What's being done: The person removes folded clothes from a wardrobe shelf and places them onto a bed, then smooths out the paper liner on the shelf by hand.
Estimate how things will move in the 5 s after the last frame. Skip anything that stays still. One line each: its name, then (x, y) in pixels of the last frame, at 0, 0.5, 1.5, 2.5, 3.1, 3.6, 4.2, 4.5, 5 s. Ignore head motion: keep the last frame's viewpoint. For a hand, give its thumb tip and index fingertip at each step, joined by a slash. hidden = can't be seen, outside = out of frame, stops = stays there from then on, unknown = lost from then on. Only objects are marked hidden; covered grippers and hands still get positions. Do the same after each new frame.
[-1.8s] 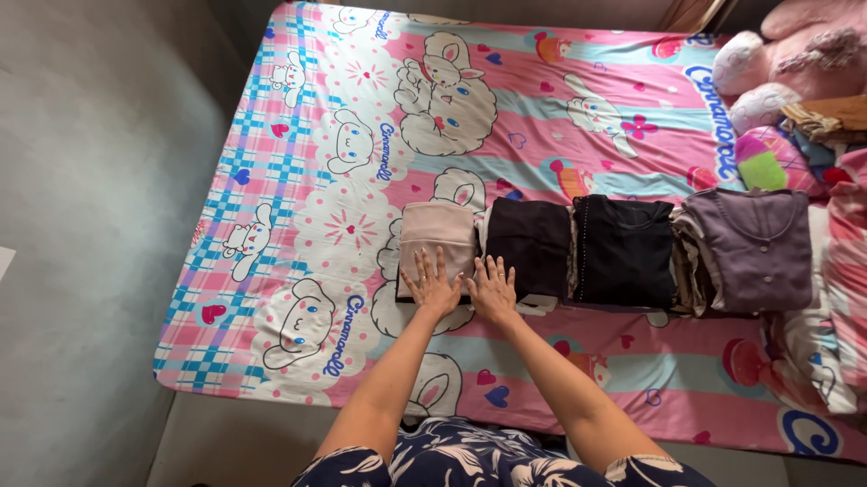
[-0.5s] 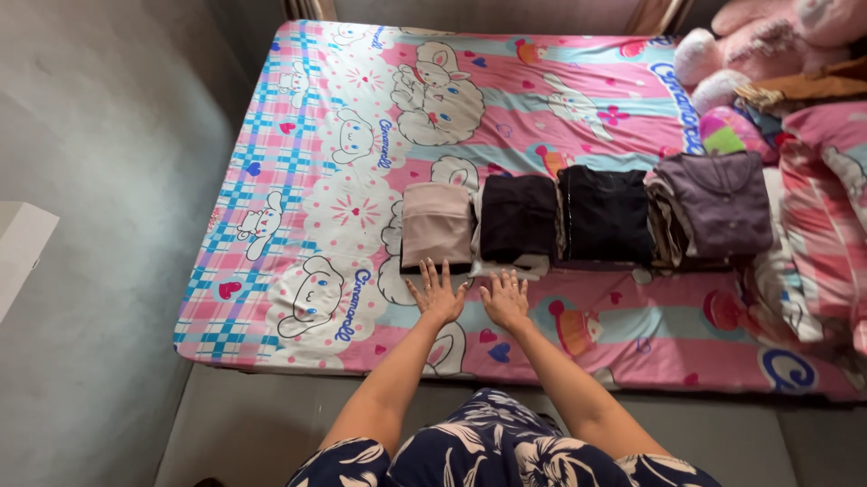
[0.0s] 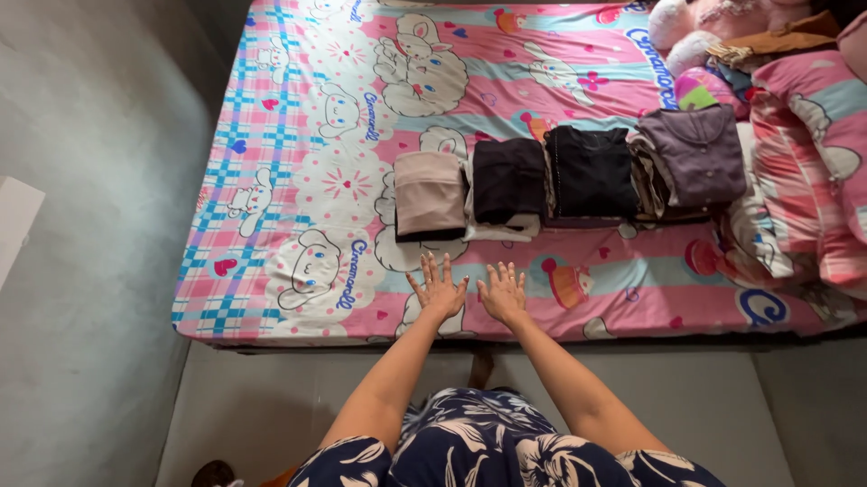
left hand: (466, 279)/(444, 254) (472, 307)/(449, 278) (521, 430)/(492, 392) outside outside outside outside outside outside
right hand: (479, 283)/(491, 264) (483, 310)/(496, 289) (534, 428)/(548, 395) outside outside outside outside outside outside

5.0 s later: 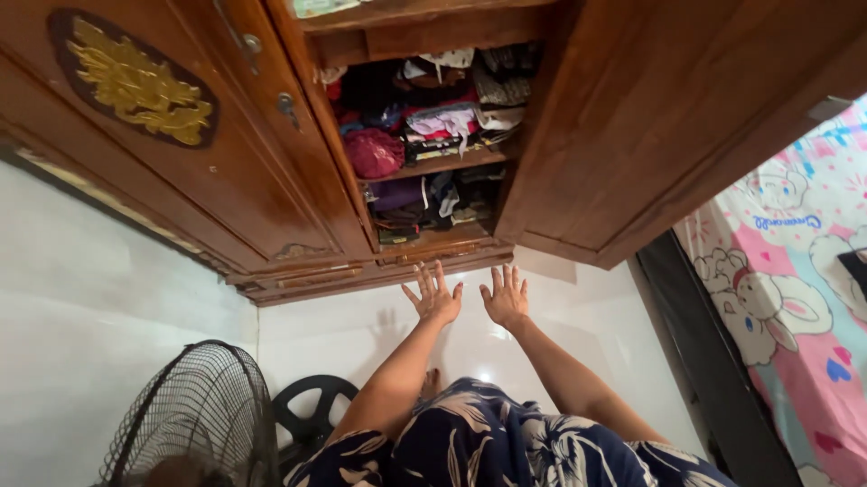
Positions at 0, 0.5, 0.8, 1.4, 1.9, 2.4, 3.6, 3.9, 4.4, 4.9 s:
left hand: (461, 285)/(435, 261) (442, 260)/(417, 238) (443, 252)/(417, 233) (463, 234)/(436, 211) (474, 168)/(443, 145) (476, 92)/(446, 54) outside outside outside outside
right hand: (482, 286)/(496, 267) (460, 261)/(473, 244) (457, 256)/(468, 236) (475, 234)/(485, 212) (477, 174)/(489, 149) (480, 93)/(494, 57) outside outside outside outside

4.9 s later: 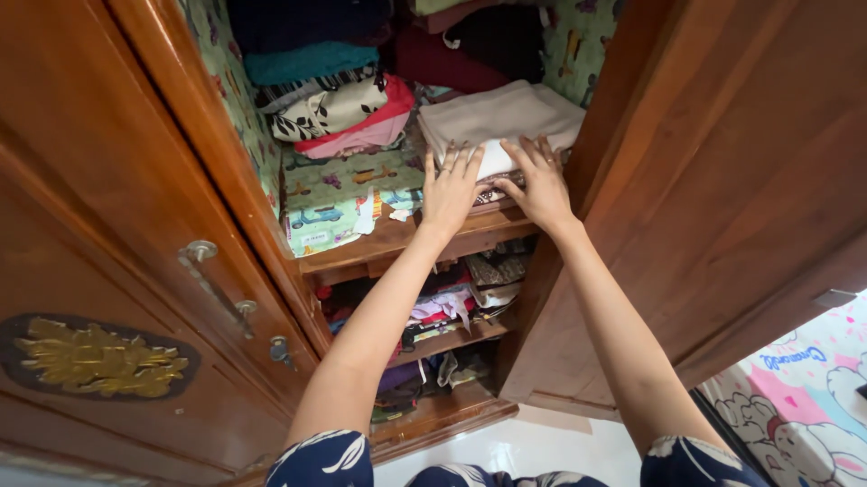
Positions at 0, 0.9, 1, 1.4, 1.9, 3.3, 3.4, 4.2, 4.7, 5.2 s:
stack of folded clothes with white top: (499, 129) (493, 128) (488, 132) (474, 141) (456, 145) (458, 150) (459, 150) (453, 145) (459, 144) (463, 152)
left hand: (487, 188)/(478, 144) (465, 162)/(472, 148) (451, 157)/(462, 143) (442, 163)/(454, 152) (482, 209)/(457, 149) (484, 201)/(485, 151) (482, 203)/(484, 152) (461, 182)/(468, 143) (460, 208)/(472, 152) (452, 179)/(458, 133)
right hand: (496, 183)/(504, 142) (519, 183)/(510, 138) (523, 179)/(514, 135) (515, 180)/(509, 143) (505, 184)/(499, 147) (514, 204)/(518, 162) (512, 201)/(515, 162) (480, 181)/(496, 149) (474, 177)/(508, 142) (461, 156)/(511, 129)

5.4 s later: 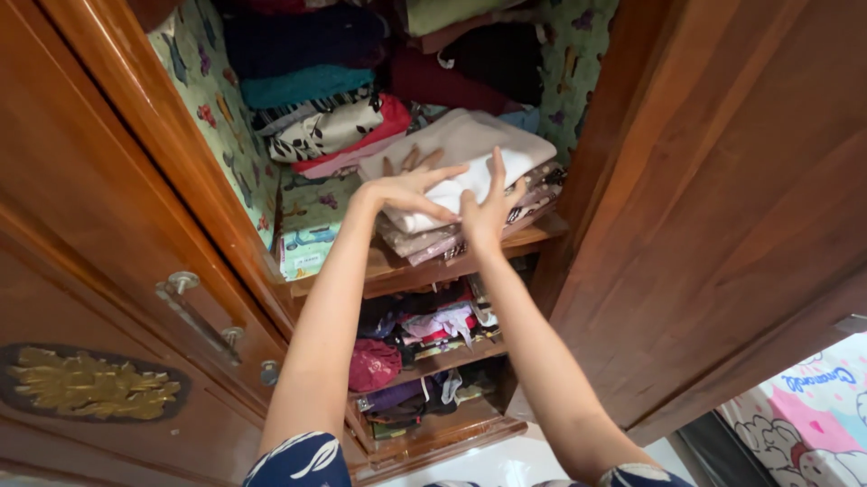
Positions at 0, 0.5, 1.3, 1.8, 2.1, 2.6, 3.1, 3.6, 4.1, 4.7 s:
stack of folded clothes with white top: (458, 168) (468, 184) (455, 184) (456, 177) (470, 191) (476, 208) (484, 223) (491, 236) (549, 285) (701, 418)
left hand: (452, 224)/(464, 169) (444, 162)/(409, 173) (429, 167)/(426, 180) (421, 169)/(411, 165) (428, 159)/(407, 124) (436, 195)/(423, 151) (448, 232)/(472, 199) (472, 253)/(452, 185) (529, 306)/(511, 242) (682, 446)/(654, 376)
right hand: (469, 196)/(498, 146) (508, 198)/(517, 142) (493, 184)/(481, 138) (501, 189)/(493, 149) (512, 192)/(519, 139) (500, 202)/(527, 149) (508, 217)/(533, 160) (511, 238)/(547, 176) (568, 289)/(606, 223) (729, 424)/(748, 345)

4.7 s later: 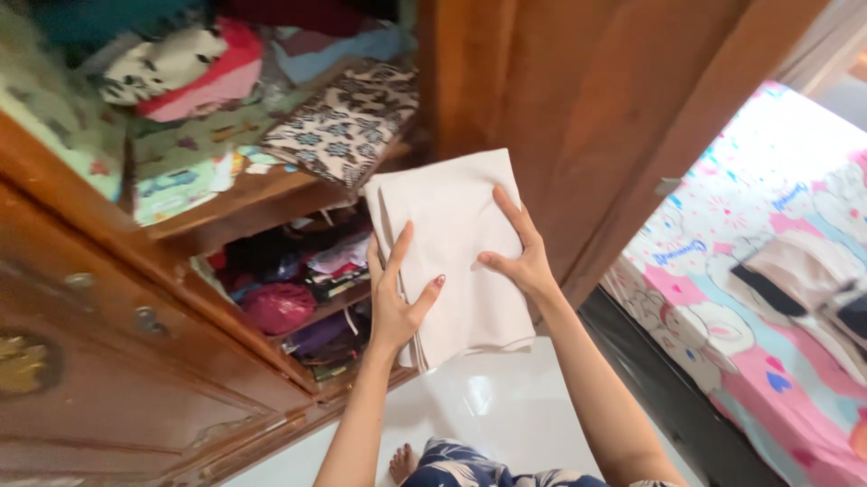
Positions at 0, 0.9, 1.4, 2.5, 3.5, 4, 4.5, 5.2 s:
stack of folded clothes with white top: (454, 257) (619, 375) (673, 388) (736, 351) (821, 320) (831, 307) outside outside
left hand: (437, 282)/(408, 227) (608, 368)/(620, 316) (666, 374)/(683, 328) (732, 337)/(744, 289) (816, 305)/(823, 266) (828, 293)/(832, 257) (865, 257)/outside outside
right hand: (476, 258)/(496, 192) (641, 384)/(688, 354) (703, 397)/(753, 384) (760, 354)/(809, 347) (849, 317)/outside (859, 303)/outside outside outside

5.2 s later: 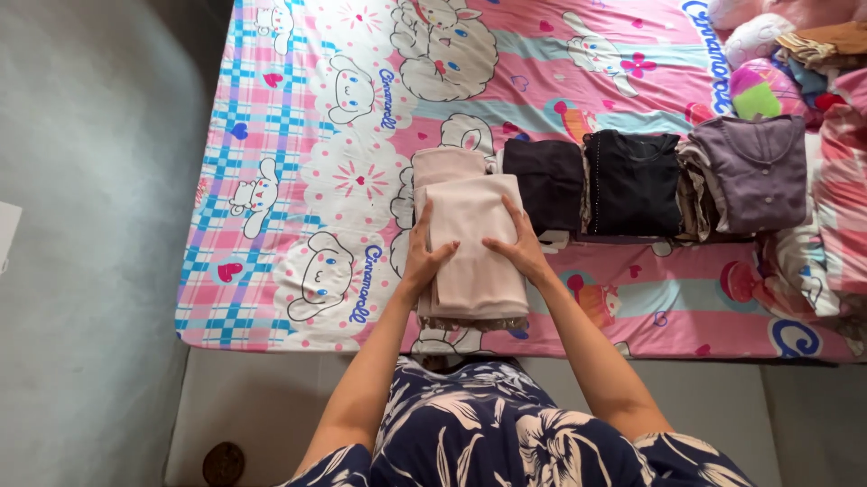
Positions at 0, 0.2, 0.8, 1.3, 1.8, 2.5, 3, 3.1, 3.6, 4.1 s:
stack of folded clothes with white top: (474, 248) (473, 229) (466, 187) (462, 176) stops
left hand: (455, 246)/(430, 197) (454, 231)/(426, 186) (452, 191)/(427, 154) (460, 198)/(447, 165) (467, 199)/(456, 169) (466, 200)/(450, 174) (470, 225)/(451, 197) (471, 229)/(452, 201) (478, 251)/(457, 226) (475, 295)/(452, 266)
right hand: (483, 243)/(502, 195) (480, 227)/(499, 181) (476, 187)/(492, 146) (479, 192)/(498, 155) (478, 193)/(486, 170) (473, 199)/(484, 180) (476, 222)/(487, 200) (477, 224)/(488, 203) (482, 248)/(495, 225) (485, 293)/(499, 267)

